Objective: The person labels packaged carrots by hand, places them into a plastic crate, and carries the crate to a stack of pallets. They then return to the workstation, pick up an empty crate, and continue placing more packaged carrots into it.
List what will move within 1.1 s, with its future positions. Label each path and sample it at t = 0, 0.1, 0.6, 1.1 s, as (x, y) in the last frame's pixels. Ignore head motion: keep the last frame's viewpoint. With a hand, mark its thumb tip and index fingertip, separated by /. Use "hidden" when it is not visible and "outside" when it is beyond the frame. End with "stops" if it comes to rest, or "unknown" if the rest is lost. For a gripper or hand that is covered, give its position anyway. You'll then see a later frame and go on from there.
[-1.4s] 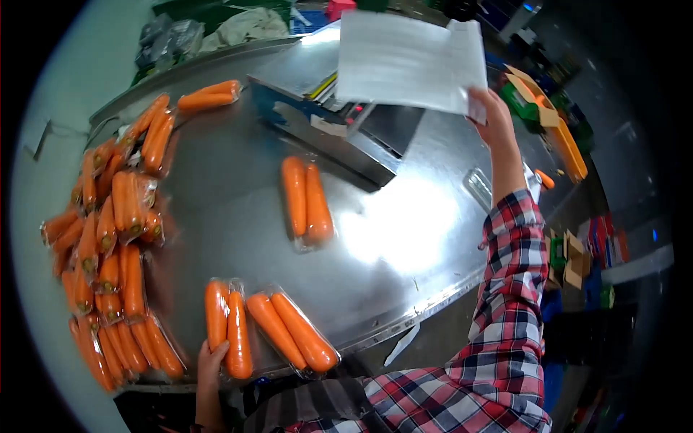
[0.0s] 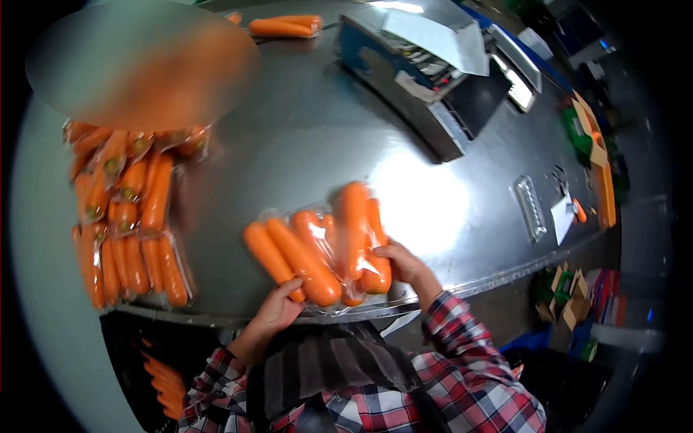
wrapped pack of two carrots: (290, 261) (299, 255) (416, 269) (382, 270)
wrapped pack of two carrots: (364, 238) (365, 237) (486, 264) (433, 275)
wrapped pack of two carrots: (324, 245) (324, 245) (445, 278) hidden
left hand: (297, 281)/(304, 267) (309, 276)/(316, 262) (426, 290)/(418, 271) (330, 258)/(325, 255)
right hand: (373, 249)/(366, 237) (382, 246)/(372, 236) (505, 271)/(497, 261) (404, 148)/(398, 139)

